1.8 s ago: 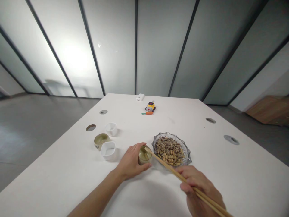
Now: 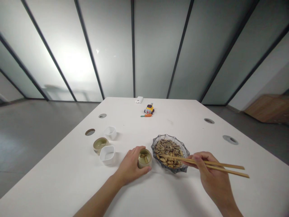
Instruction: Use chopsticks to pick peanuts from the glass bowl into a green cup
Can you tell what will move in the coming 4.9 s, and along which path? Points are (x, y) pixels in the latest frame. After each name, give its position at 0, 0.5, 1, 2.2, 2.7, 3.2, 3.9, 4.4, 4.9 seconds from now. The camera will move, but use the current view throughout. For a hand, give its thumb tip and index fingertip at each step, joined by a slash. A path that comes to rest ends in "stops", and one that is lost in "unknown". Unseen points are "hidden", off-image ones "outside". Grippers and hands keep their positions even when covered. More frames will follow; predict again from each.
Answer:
pair of wooden chopsticks: (202, 164) (200, 168) (205, 170) (203, 170) (200, 169) (198, 168) (205, 168) (197, 171) (200, 169)
right hand: (193, 154)/(192, 159) (187, 160)/(187, 165) (191, 161)/(188, 165) (188, 162)/(185, 166) (186, 161)/(184, 165) (186, 160)/(184, 165) (195, 159)/(189, 162) (183, 165)/(181, 168) (187, 162)/(185, 166)

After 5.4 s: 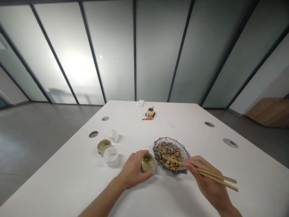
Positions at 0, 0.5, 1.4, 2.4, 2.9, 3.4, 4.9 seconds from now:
pair of wooden chopsticks: (199, 171) (197, 178) (200, 169) (156, 142) (151, 142) (154, 145) (139, 139)
left hand: (150, 174)/(149, 154) (151, 174)/(150, 155) (152, 170)/(153, 154) (163, 142)/(162, 146) (157, 138)/(156, 143) (162, 143)/(162, 149) (150, 140)/(146, 145)
right hand: (187, 164)/(183, 166) (185, 173)/(181, 172) (188, 160)/(186, 157) (159, 209)/(157, 207) (157, 200)/(155, 201) (155, 203)/(154, 204) (153, 202)/(151, 198)

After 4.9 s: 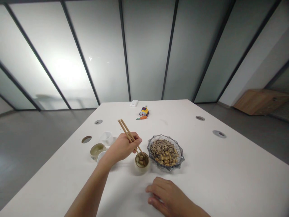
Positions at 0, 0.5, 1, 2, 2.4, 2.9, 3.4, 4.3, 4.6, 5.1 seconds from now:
pair of wooden chopsticks: (131, 139) (136, 139) (137, 141) (150, 148) (151, 151) (152, 151) (153, 152) (154, 151) (153, 150) (154, 153)
left hand: (142, 140)/(139, 145) (146, 133)/(144, 141) (148, 134)/(148, 141) (159, 142)/(159, 148) (163, 146)/(163, 152) (161, 145)/(161, 152) (162, 147)/(161, 153) (162, 147)/(160, 154) (161, 147)/(159, 154) (163, 148)/(161, 155)

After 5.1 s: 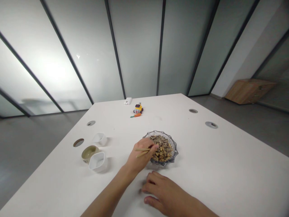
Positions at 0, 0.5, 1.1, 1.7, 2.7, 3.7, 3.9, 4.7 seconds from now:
pair of wooden chopsticks: (148, 150) (149, 156) (141, 148) (116, 142) (138, 140) (140, 142) (141, 143) (144, 145)
left hand: (156, 145)/(155, 152) (160, 150)/(158, 157) (151, 145)/(154, 145) (129, 145)/(128, 145) (143, 134)/(143, 139) (146, 134)/(145, 143) (148, 136)/(146, 144) (151, 138)/(151, 146)

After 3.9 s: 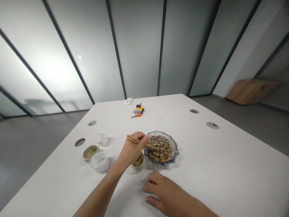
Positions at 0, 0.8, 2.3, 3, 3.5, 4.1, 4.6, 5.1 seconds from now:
pair of wooden chopsticks: (142, 143) (144, 145) (139, 147) (137, 148) (126, 141) (113, 146) (122, 138) (145, 140)
left hand: (148, 136)/(147, 144) (152, 138)/(152, 146) (144, 135)/(145, 145) (143, 139)/(143, 147) (129, 132)/(130, 139) (117, 132)/(123, 141) (121, 123)/(129, 134) (153, 134)/(150, 141)

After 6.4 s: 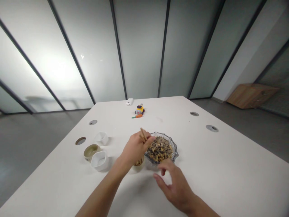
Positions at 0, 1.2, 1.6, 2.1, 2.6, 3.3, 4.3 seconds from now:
pair of wooden chopsticks: (146, 139) (188, 143) (189, 143) (186, 145) (178, 165) (163, 154) (138, 137)
left hand: (154, 137)/(151, 144) (143, 139)/(142, 135) (143, 140)/(143, 136) (148, 139)/(148, 138) (169, 160)/(172, 161) (163, 155)/(165, 159) (143, 131)/(147, 135)
right hand: (156, 175)/(156, 169) (191, 134)/(188, 142) (192, 134)/(189, 142) (189, 137)/(186, 144) (174, 167)/(174, 159) (173, 165)/(170, 155) (172, 159)/(168, 152)

